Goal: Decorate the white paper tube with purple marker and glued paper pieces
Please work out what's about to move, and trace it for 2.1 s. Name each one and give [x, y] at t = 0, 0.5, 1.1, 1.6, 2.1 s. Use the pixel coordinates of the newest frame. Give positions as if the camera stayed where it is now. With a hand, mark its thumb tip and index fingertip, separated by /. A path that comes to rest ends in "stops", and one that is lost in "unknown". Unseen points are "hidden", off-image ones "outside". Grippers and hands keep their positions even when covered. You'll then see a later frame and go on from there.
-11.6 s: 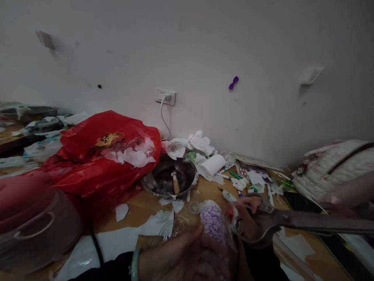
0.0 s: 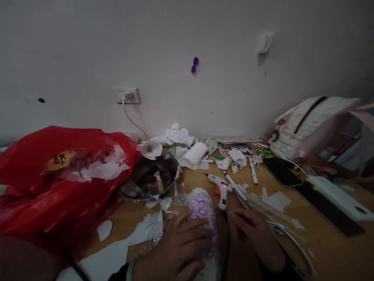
clear plastic strip: [217, 229] [213, 245] stops
left hand: [200, 261]/[216, 248] [201, 245]/[206, 250] [205, 255]/[221, 256] [207, 262]/[218, 261] [202, 260]/[215, 261]
right hand: [230, 214]/[227, 215] [218, 233]/[215, 231] [216, 238]/[219, 238] [221, 239]/[221, 235] [218, 240]/[222, 228]

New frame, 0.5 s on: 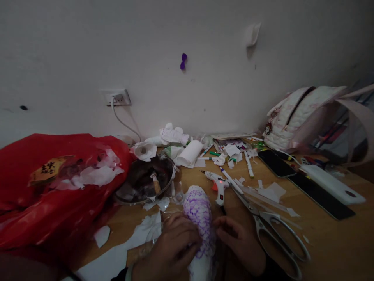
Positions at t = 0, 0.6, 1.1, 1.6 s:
left hand: [198, 241]/[203, 246] [202, 251]/[218, 250] [205, 257]/[216, 255] [200, 256]/[213, 256]
right hand: [215, 228]/[213, 226] [213, 233]/[217, 233] [219, 234]/[218, 230] [215, 235]/[220, 222]

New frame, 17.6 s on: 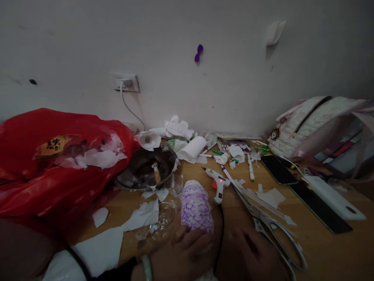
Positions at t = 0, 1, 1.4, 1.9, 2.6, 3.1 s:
white hot glue gun: [218, 180] [217, 179] [220, 175] [266, 202] [250, 218] [245, 220]
left hand: [211, 261]/[209, 256] [204, 265]/[210, 257] [203, 262]/[211, 255] [204, 261]/[211, 255] [201, 255]/[203, 243] [200, 252]/[203, 244]
right hand: [236, 234]/[233, 237] [209, 187]/[219, 194] [218, 179]/[217, 182] [253, 209]/[254, 207] [246, 231]/[253, 226] [246, 236]/[249, 227]

